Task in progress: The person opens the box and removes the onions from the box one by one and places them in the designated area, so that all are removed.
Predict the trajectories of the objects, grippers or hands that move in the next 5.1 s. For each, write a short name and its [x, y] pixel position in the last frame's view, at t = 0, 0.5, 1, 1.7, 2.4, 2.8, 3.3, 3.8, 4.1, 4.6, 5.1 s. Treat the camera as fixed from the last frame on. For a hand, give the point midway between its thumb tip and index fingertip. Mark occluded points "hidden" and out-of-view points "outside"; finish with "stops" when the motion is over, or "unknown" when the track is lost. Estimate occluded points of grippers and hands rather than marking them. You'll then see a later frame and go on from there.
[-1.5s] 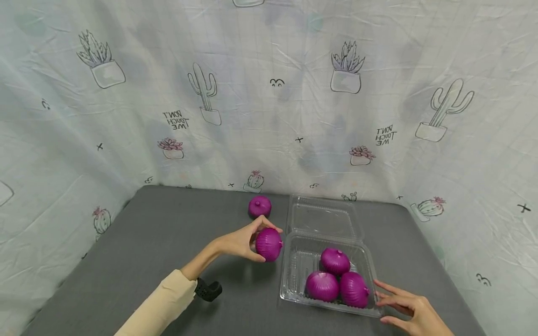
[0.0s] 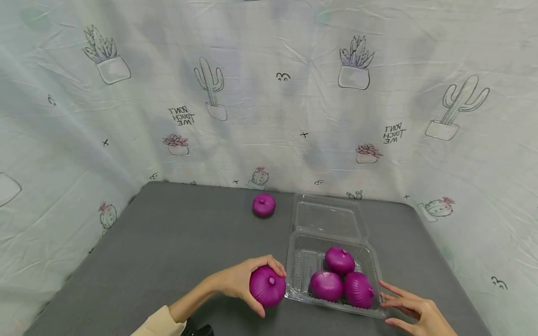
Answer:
purple onion: [267, 287] [263, 281] [259, 268] [263, 248] [263, 241] stops
left hand: [270, 297] [265, 293] [260, 276] [265, 254] [265, 246] [265, 241] [265, 242] [265, 241] [265, 242] [266, 236] [266, 233]

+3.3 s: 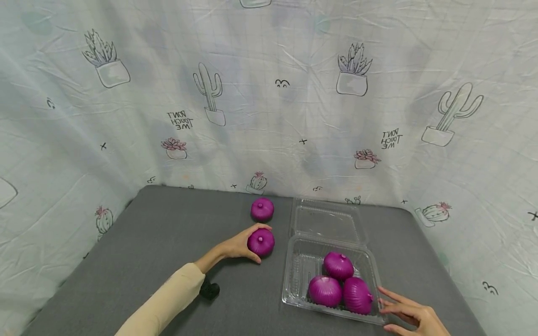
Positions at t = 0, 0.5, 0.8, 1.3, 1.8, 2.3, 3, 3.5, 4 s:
left hand: [264, 247] [263, 246] [263, 247] [265, 240] [264, 238] [263, 240] [260, 248] [259, 247] [250, 244]

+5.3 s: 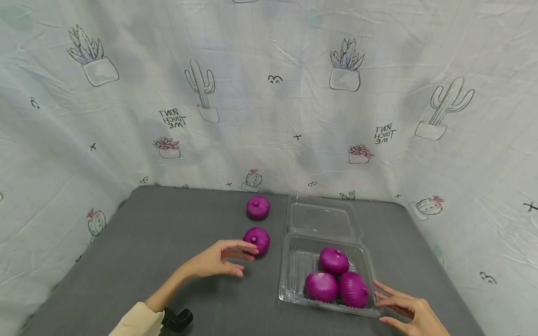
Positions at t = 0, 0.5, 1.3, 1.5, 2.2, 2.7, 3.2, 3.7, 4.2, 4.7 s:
left hand: [246, 262] [264, 270] [305, 259] [311, 264] [311, 268] [295, 269] [315, 277] [320, 275] [325, 289] [324, 294]

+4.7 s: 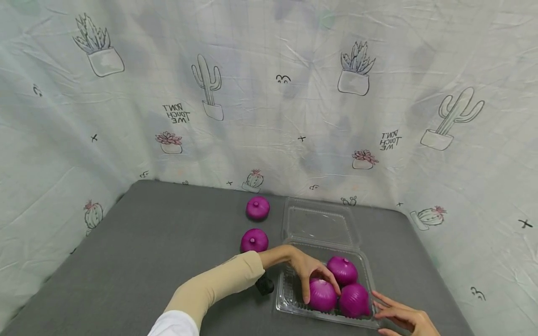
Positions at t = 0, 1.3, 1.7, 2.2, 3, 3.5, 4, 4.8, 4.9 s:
purple onion: [322, 295] [281, 249] [260, 253] [257, 265] [255, 263] [241, 274] [230, 260] [219, 220] [220, 217]
left hand: [322, 300] [287, 257] [266, 260] [260, 268] [259, 267] [246, 283] [235, 266] [224, 224] [224, 221]

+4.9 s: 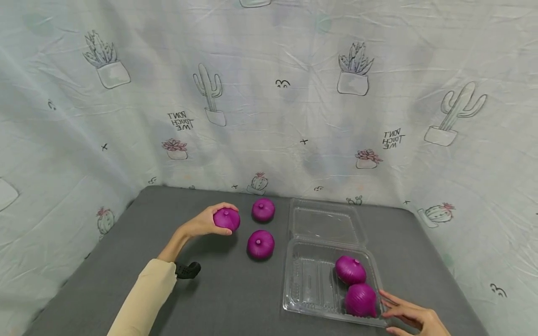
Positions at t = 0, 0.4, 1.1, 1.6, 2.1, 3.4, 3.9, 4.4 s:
purple onion: [226, 220] [232, 210] stops
left hand: [230, 224] [236, 213] [235, 208] [237, 207] [235, 209] [231, 209] [221, 209] [206, 215]

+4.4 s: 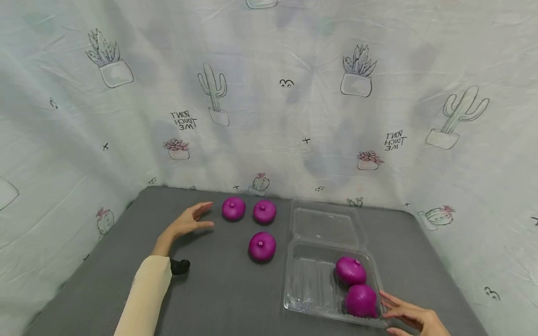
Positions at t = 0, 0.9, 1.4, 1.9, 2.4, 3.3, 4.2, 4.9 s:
left hand: [208, 215] [211, 229] [246, 237] [284, 255] [319, 275] [342, 266] [343, 271] [342, 273]

